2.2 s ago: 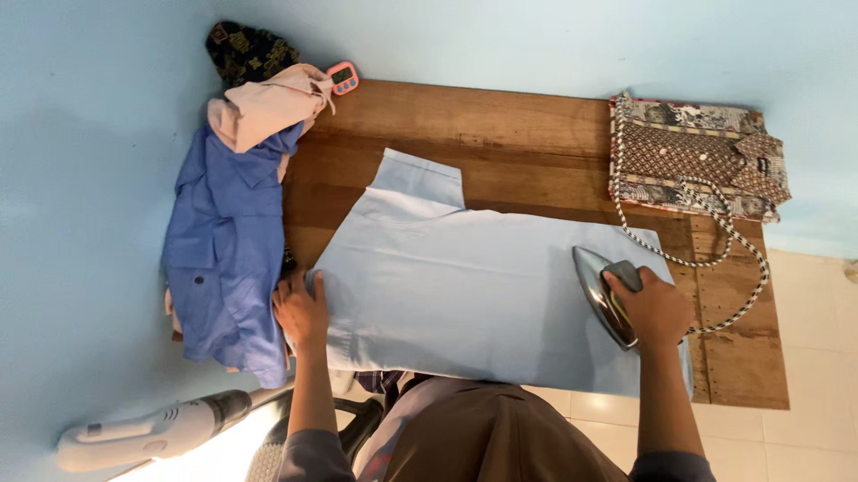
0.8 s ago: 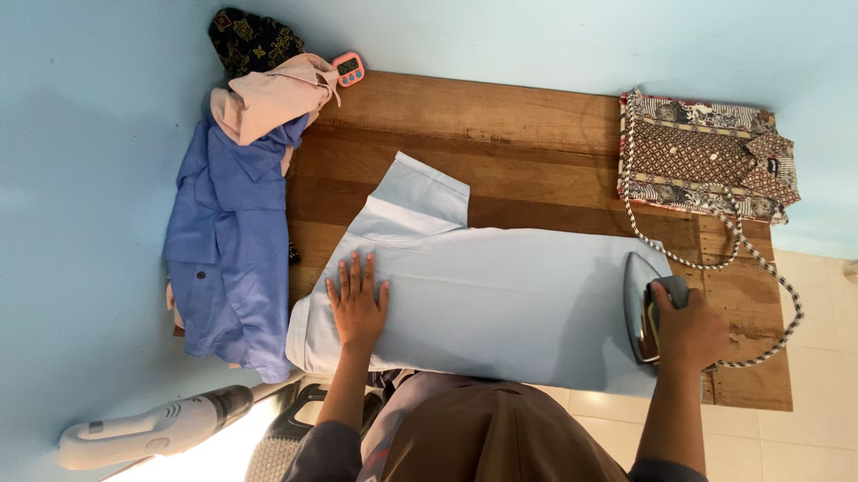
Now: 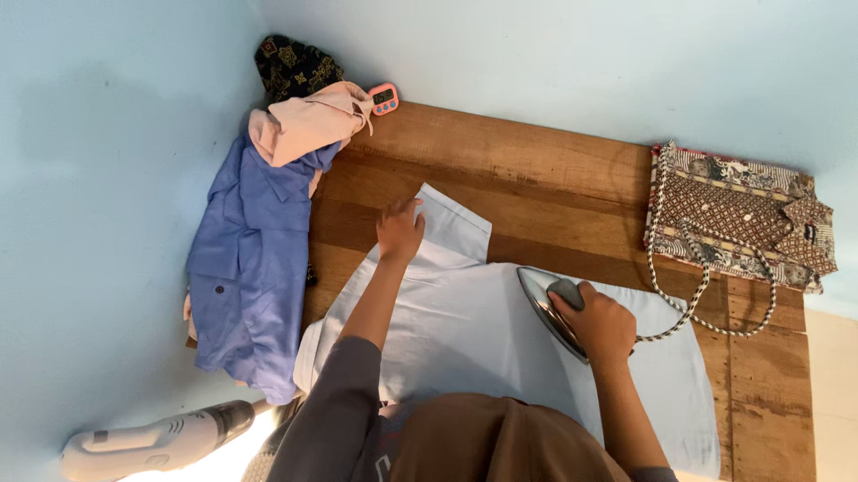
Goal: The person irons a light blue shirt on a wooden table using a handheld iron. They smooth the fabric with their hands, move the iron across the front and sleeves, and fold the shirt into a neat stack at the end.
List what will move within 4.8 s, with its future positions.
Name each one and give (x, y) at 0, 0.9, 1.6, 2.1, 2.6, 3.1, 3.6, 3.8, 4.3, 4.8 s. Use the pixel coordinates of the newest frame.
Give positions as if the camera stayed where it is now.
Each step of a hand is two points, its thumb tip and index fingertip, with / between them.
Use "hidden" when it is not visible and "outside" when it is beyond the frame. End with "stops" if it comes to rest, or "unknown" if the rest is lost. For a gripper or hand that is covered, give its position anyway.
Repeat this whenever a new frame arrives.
clothes iron: (555, 308) (554, 308) (428, 247) (436, 234) (439, 221) (444, 212) (466, 205) (462, 203) (466, 203) (574, 214)
left hand: (423, 216)/(420, 202) (473, 236)/(469, 207) (369, 246)/(351, 225) (366, 246)/(352, 226) (366, 247)/(350, 226) (371, 247)/(357, 223) (441, 241)/(429, 213) stops
right hand: (550, 293)/(582, 299) (548, 297)/(582, 308) (416, 250)/(436, 231) (424, 234)/(454, 219) (426, 220)/(458, 208) (430, 201)/(464, 194) (449, 191)/(480, 189) (444, 190)/(475, 187) (450, 188)/(481, 187) (581, 215)/(604, 215)

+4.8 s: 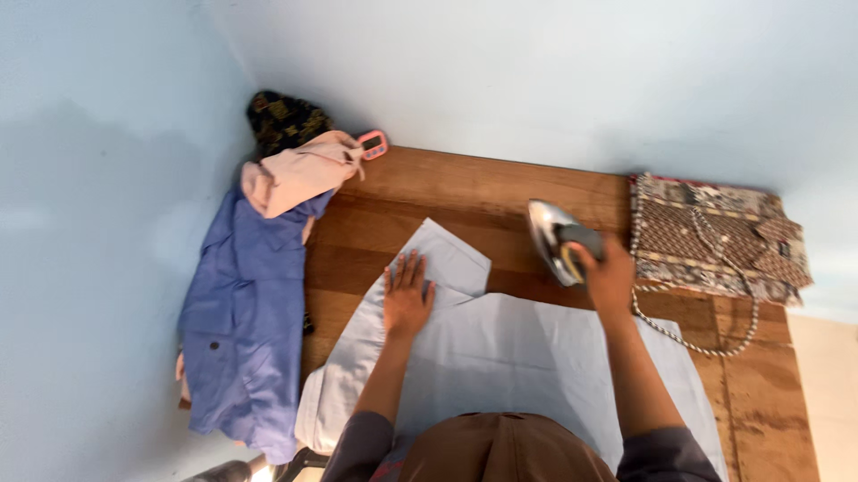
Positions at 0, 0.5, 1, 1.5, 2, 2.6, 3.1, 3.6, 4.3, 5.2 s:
clothes iron: (563, 244) (745, 308) (747, 320) (738, 306) stops
light blue shirt: (496, 364) (496, 364) (496, 364) (496, 368) (503, 360) (502, 275) (491, 279) (496, 272) (492, 273) (495, 246)
left hand: (432, 282)/(421, 256) (492, 312)/(493, 285) (433, 300)/(427, 277) (382, 285)/(372, 285) (356, 244)/(352, 247) (375, 129)/(357, 109) (381, 305)/(367, 276) (344, 341)/(318, 329) (341, 359)/(333, 355) (368, 269)/(353, 247)
right hand: (570, 245)/(591, 242) (766, 318)/(782, 317) (743, 326)/(761, 330) (647, 347)/(665, 344) (683, 293)/(692, 296) (658, 188)/(671, 185) (592, 351)/(621, 326) (545, 401)/(552, 375) (592, 378)/(596, 379) (572, 301)/(581, 287)

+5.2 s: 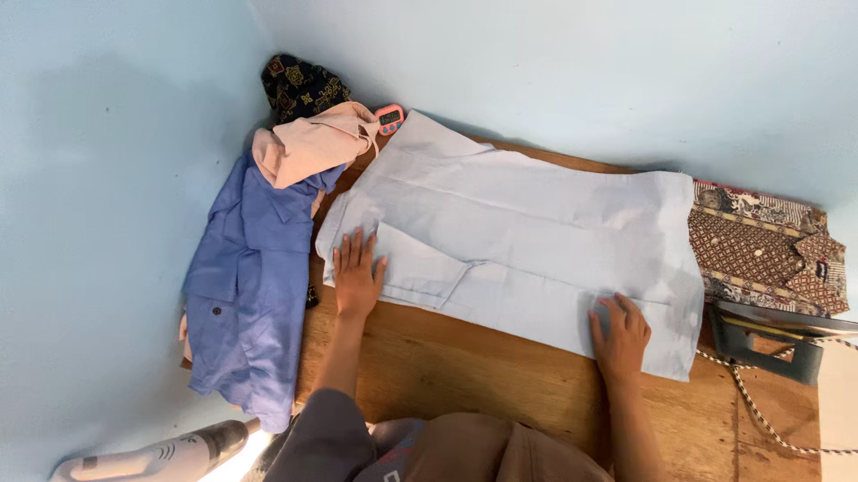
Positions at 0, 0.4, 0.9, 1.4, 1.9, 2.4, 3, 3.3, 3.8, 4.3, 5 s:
light blue shirt: (516, 248) (513, 294) (509, 289) (501, 287) (504, 291) (504, 291) (504, 291) (504, 291) (510, 294) (498, 311) (489, 306)
left hand: (383, 257)/(369, 233) (376, 315)/(359, 288) (362, 284)/(356, 283) (359, 285)/(351, 274) (421, 309)/(404, 272) (456, 328)/(449, 289) (478, 348)/(473, 305) (471, 355)/(467, 312) (405, 292)/(397, 262) (397, 269)/(394, 257) (392, 192)/(384, 191)
right hand: (591, 314)/(603, 300) (603, 379)/(617, 367) (664, 361)/(678, 364) (663, 351)/(680, 343) (556, 334)/(566, 308) (554, 330)/(564, 306) (488, 343)/(492, 314) (584, 361)/(595, 335) (606, 347)/(630, 323) (611, 332)/(621, 317) (651, 262)/(652, 244)

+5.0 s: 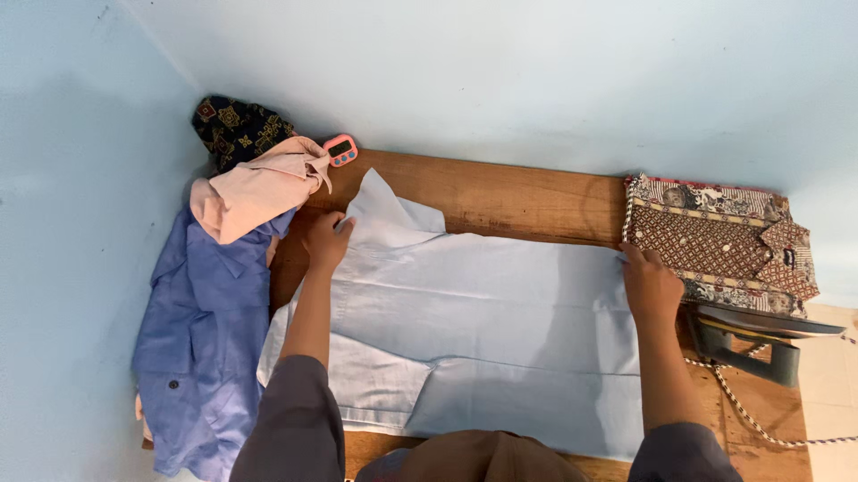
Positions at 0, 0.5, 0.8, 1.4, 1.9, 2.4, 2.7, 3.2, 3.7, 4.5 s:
light blue shirt: (469, 332) (486, 368) (477, 376) (487, 376) (489, 374) (467, 364) (475, 365) stops
left hand: (354, 220)/(346, 220) (319, 313)/(311, 307) (331, 307)/(324, 310) (329, 349)/(322, 356) (343, 315)/(332, 291) (334, 343)/(321, 316) (337, 355)/(338, 342) (331, 369)/(332, 350) (322, 309)/(313, 307) (364, 301)/(344, 273)
right hand: (628, 264)/(627, 246) (648, 387)/(646, 375) (642, 389)/(629, 371) (429, 353)/(427, 335) (473, 357)/(474, 334) (593, 389)/(612, 373) (607, 394)/(607, 384) (620, 394)/(611, 384) (552, 358)/(546, 344) (553, 357)/(547, 344)

